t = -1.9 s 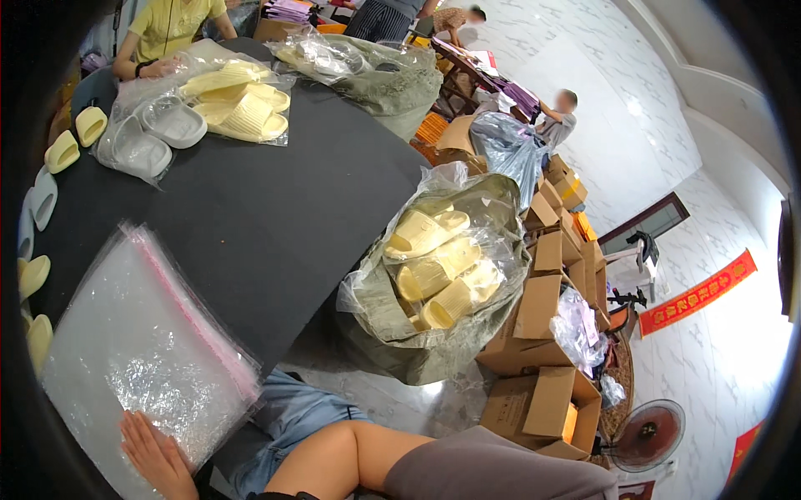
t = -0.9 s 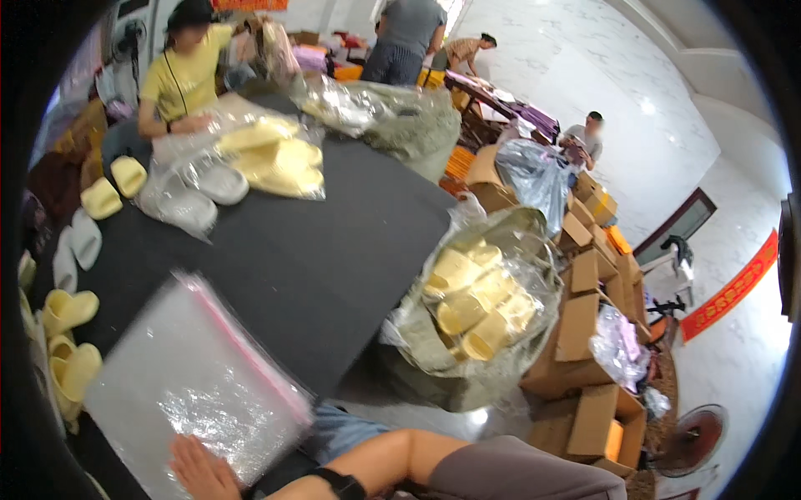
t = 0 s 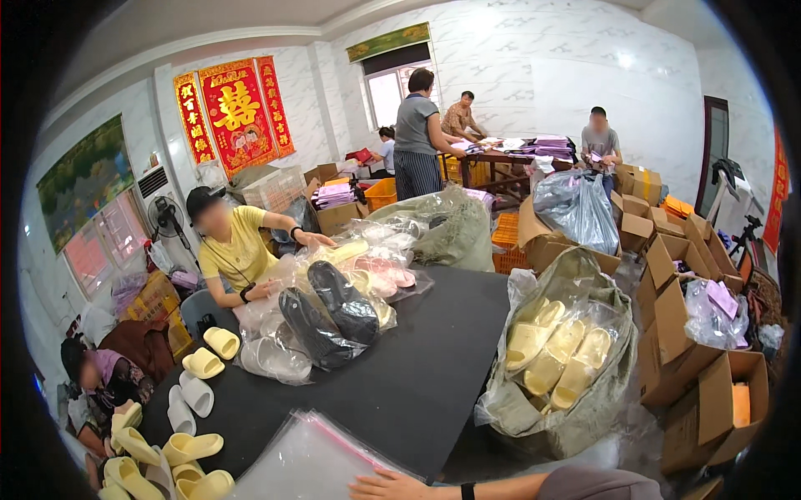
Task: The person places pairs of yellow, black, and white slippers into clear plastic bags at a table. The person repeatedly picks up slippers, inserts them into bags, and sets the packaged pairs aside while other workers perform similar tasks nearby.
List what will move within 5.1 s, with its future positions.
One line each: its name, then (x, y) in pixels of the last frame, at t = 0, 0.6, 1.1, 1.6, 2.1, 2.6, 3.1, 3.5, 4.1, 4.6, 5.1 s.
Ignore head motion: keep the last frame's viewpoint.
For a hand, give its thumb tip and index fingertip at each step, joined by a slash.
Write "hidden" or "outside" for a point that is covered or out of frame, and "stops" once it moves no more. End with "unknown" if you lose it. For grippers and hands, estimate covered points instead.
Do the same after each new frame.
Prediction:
right hand: outside/(353, 495) outside/(358, 478) unknown

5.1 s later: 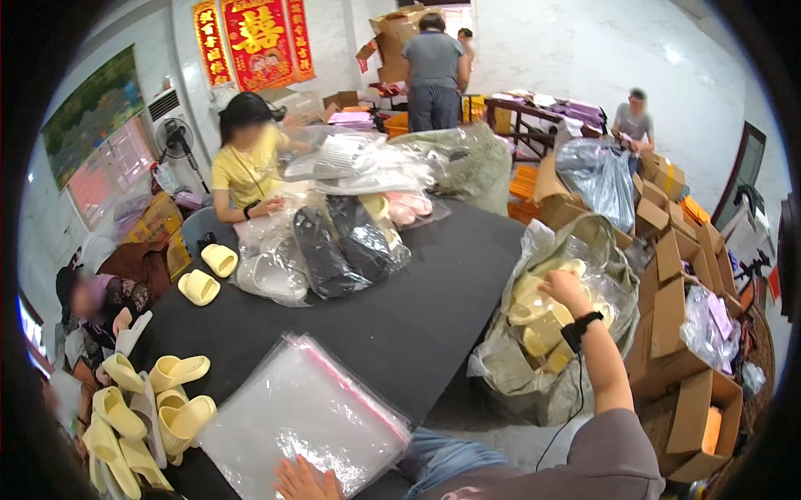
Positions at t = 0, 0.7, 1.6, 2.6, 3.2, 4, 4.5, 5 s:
pair of yellow slippers: (548, 306) (310, 360) (290, 433) (302, 437) (301, 433) (296, 437) (295, 440) (335, 393)
clear plastic slipper bag: (551, 302) (315, 358) (295, 413) (293, 435) (292, 432) (291, 430) (283, 439) (287, 445)
left hand: (330, 473)/(297, 457) (331, 472)/(301, 459) (311, 482)/(291, 470) (297, 493)/(284, 488) (264, 485)/(257, 481) (276, 496)/(262, 489) (286, 484)/(263, 473) (299, 479)/(266, 472)
right hand: (539, 288)/(548, 284) (375, 345)/(377, 320) (360, 436)/(351, 413) (341, 392)/(339, 391) (375, 375)/(361, 394) (322, 441)/(294, 432) (294, 449)/(286, 439) (344, 393)/(332, 385)

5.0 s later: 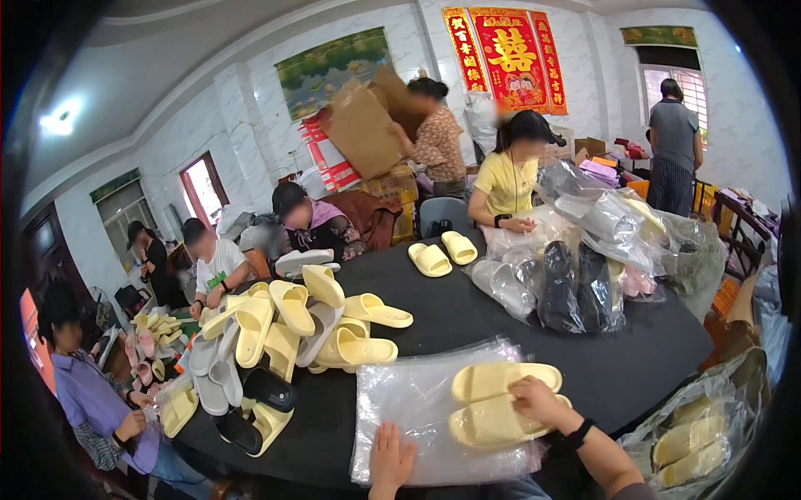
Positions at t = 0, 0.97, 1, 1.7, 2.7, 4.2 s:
pair of yellow slippers: (503, 403) (460, 430) (472, 427) (486, 422) (488, 420) (428, 418)
left hand: (415, 447)/(393, 425) (431, 462)/(408, 435) (433, 460)/(406, 432) (371, 379)/(364, 380) (413, 444)/(404, 421) (354, 449)/(340, 425)
right hand: (512, 406)/(507, 394) (463, 437)/(472, 430) (472, 431)/(482, 424) (484, 424)/(494, 419) (487, 422)/(496, 415) (481, 430)/(485, 409)

